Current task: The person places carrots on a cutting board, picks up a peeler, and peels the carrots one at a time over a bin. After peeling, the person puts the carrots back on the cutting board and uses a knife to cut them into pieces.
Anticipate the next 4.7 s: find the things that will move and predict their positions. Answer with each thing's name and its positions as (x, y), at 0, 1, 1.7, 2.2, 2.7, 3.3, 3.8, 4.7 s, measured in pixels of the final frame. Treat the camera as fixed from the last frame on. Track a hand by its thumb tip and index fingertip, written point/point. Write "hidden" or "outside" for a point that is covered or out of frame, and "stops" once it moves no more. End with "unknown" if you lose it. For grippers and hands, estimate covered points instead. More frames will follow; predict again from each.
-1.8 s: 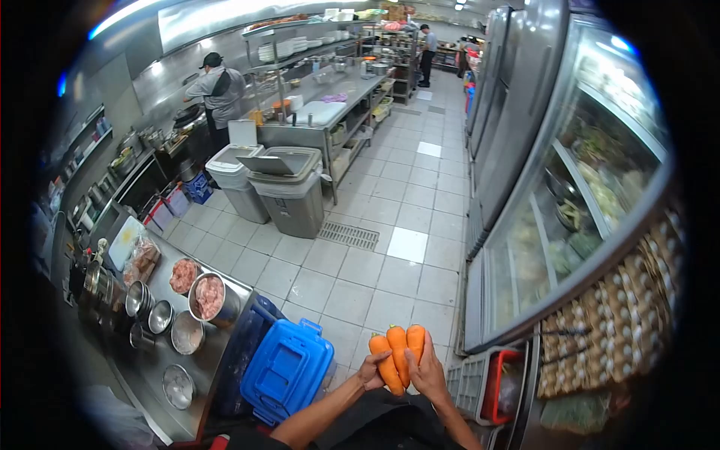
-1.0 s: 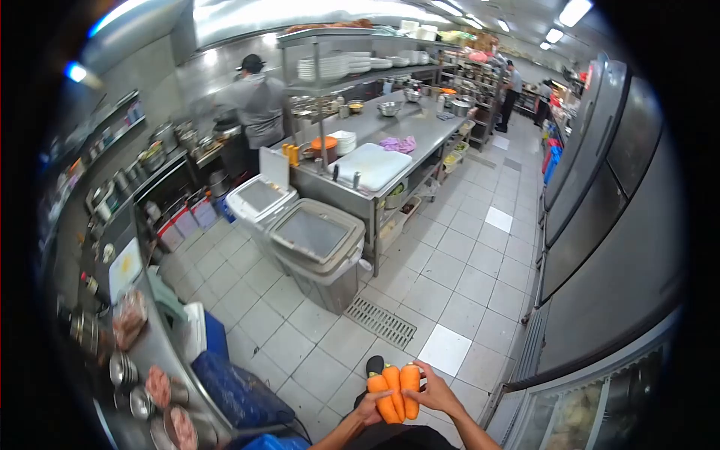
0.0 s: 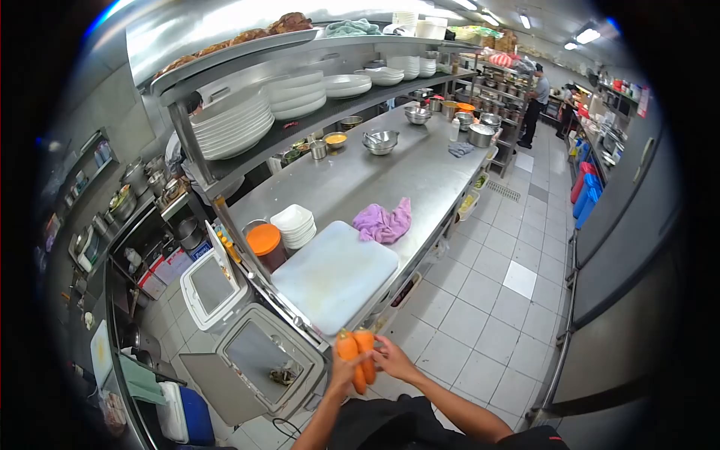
orange carrot: (350, 360) (309, 267) (310, 273) stops
pair of orange carrots: (366, 354) (329, 269) (327, 276) stops
metal vegetable peeler: hidden hidden hidden hidden hidden (218, 209) (255, 220) (345, 244)
left hand: (368, 352)/(358, 339) (335, 259)/(316, 248) (280, 306)/(258, 311) (250, 289)/(250, 290) (240, 296)/(241, 299) (221, 212)/(216, 212) (200, 218)/(205, 220) (313, 248)/(300, 256)
right hand: (371, 353)/(371, 337) (313, 211)/(306, 210) (349, 219)/(364, 218) (434, 355)/(438, 360) (408, 361)/(414, 364) (389, 337)/(396, 340) (388, 354)/(395, 358) (340, 243)/(341, 251)

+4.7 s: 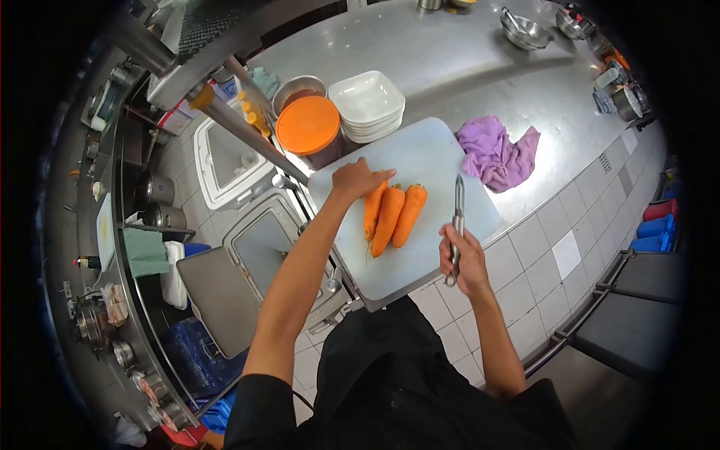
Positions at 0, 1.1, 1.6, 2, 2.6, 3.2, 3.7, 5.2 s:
orange carrot: (372, 206) (249, 316) (255, 315) (254, 319) (254, 335) (259, 324) (254, 329) (247, 316)
metal vegetable peeler: (457, 228) (239, 330) (248, 332) (251, 332) (291, 288) (256, 334) (264, 305) (242, 336)
left hand: (391, 172)/(365, 169) (229, 318)/(249, 317) (237, 316)/(251, 316) (239, 323)/(249, 323) (236, 336)/(249, 340) (242, 325)/(254, 325) (234, 330)/(249, 328) (230, 318)/(242, 319)
right hand: (451, 226)/(444, 235) (235, 321)/(255, 327) (245, 322)/(263, 327) (247, 321)/(265, 324) (288, 287)/(301, 285) (255, 327)/(271, 328) (261, 301)/(277, 304) (239, 325)/(257, 330)

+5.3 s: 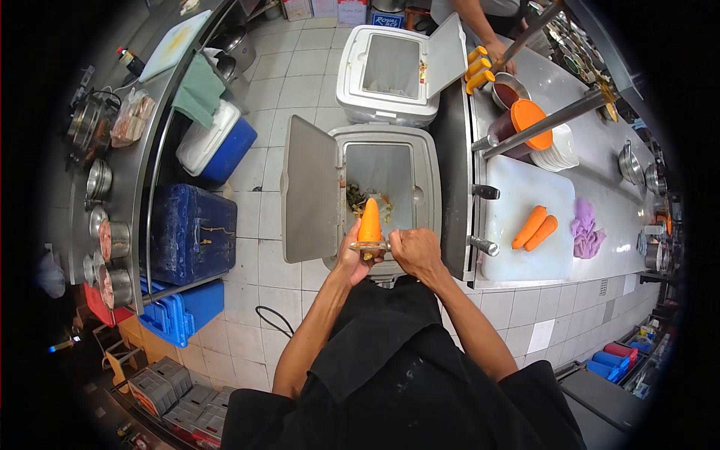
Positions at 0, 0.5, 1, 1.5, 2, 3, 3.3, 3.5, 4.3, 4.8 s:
orange carrot: (369, 227) (360, 243) (369, 239) (355, 241) (361, 233) (368, 228) (370, 235) (364, 235) (365, 236) (366, 228)
metal vegetable peeler: (379, 246) (402, 214) (389, 226) (396, 219) (372, 250) (381, 246) (401, 206) (409, 213) (391, 204) (380, 246)
left hand: (358, 219)/(379, 229) (349, 231)/(374, 241) (355, 229)/(379, 232) (342, 231)/(367, 237) (348, 226)/(368, 233) (353, 220)/(372, 225) stops
right hand: (394, 233)/(403, 249) (413, 213)/(419, 225) (400, 217)/(404, 231) (407, 215)/(413, 229) (387, 238)/(398, 252) (395, 231)/(405, 248) (413, 199)/(418, 211) (421, 213)/(427, 222) (403, 199)/(410, 209) (395, 230)/(405, 246)

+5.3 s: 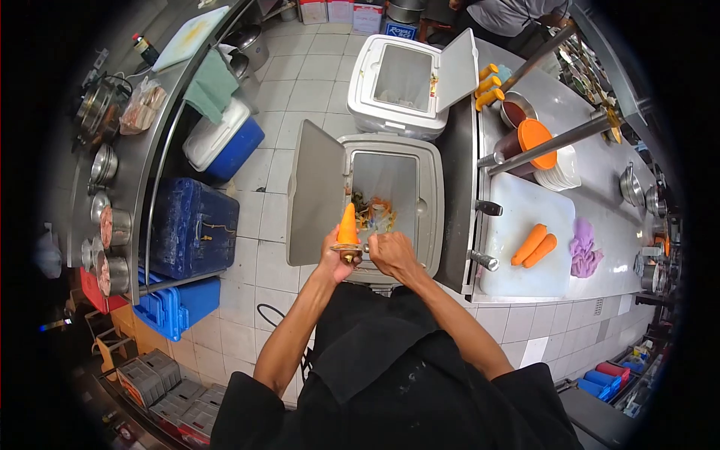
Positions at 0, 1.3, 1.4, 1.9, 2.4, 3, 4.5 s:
orange carrot: (348, 229) (368, 248) (367, 245) (376, 239) (368, 244) (376, 243) (358, 247)
metal vegetable peeler: (358, 247) (397, 213) (410, 224) (386, 260) (402, 213) (393, 236) (387, 220)
left hand: (338, 223)/(357, 230) (357, 236)/(381, 243) (357, 233)/(383, 239) (363, 231)/(380, 239) (359, 237)/(380, 237) (366, 235)/(382, 242) (347, 240)/(366, 243)
right hand: (372, 239)/(384, 252) (407, 210)/(413, 221) (417, 215)/(423, 225) (401, 252)/(412, 265) (414, 211)/(420, 221) (404, 234)/(413, 243) (397, 211)/(401, 228)

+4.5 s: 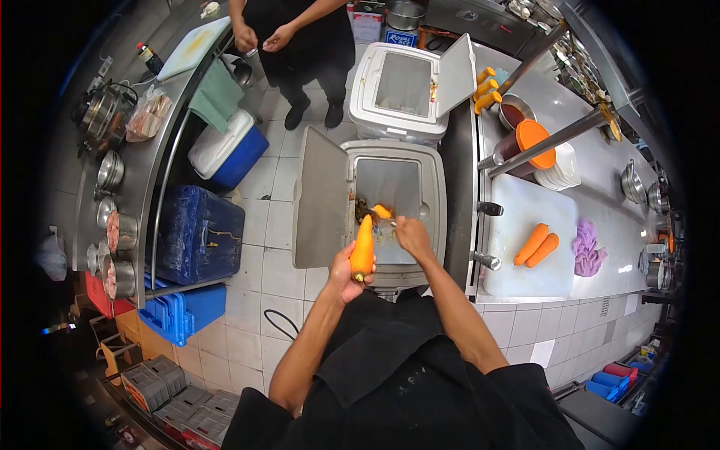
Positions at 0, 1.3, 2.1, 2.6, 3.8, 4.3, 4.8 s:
orange carrot: (362, 249) (353, 231) (377, 242) (377, 240) (380, 248) (366, 229) (384, 230)
metal vegetable peeler: (390, 223) (368, 242) (411, 209) (393, 254) (413, 232) (413, 262) (399, 246)
left hand: (351, 242)/(369, 244) (342, 222)/(360, 228) (370, 231)/(390, 242) (367, 231)/(387, 239) (373, 237)/(391, 241) (359, 220)/(377, 222) (372, 220)/(391, 226)
right hand: (400, 214)/(404, 231) (384, 233)/(395, 245) (421, 209)/(424, 218) (410, 245)/(417, 260) (416, 228)/(421, 252) (412, 243)/(411, 273) (414, 237)/(422, 251)

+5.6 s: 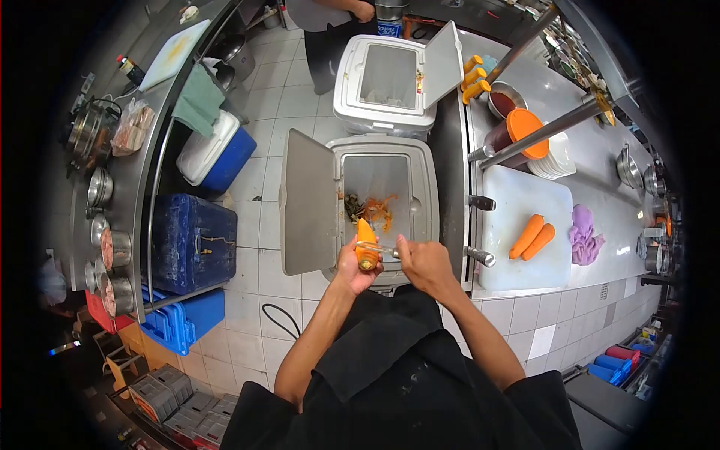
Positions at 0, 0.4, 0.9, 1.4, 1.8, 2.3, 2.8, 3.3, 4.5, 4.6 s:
orange carrot: (366, 244) (384, 259) (376, 254) (379, 252) (366, 221) (367, 235) (370, 235) (374, 232) (370, 241) (366, 239)
metal vegetable peeler: (387, 251) (410, 214) (403, 223) (419, 209) (415, 237) (375, 224) (398, 222) (424, 208) (395, 224) (418, 209)
left hand: (357, 234)/(377, 238) (377, 246)/(398, 257) (369, 242)/(389, 252) (373, 237)/(385, 240) (349, 202)/(365, 192) (387, 244)/(380, 242) (379, 247)/(370, 236) (385, 237)/(370, 223) (381, 248)/(366, 235) (376, 247)/(362, 232)
right hand: (400, 239)/(409, 257) (422, 215)/(429, 220) (410, 222)/(420, 234) (405, 218)/(403, 227) (405, 241)/(396, 248) (390, 207)/(398, 224) (411, 210)/(419, 233) (439, 213)/(443, 215) (409, 222)/(417, 229) (425, 208)/(434, 214)

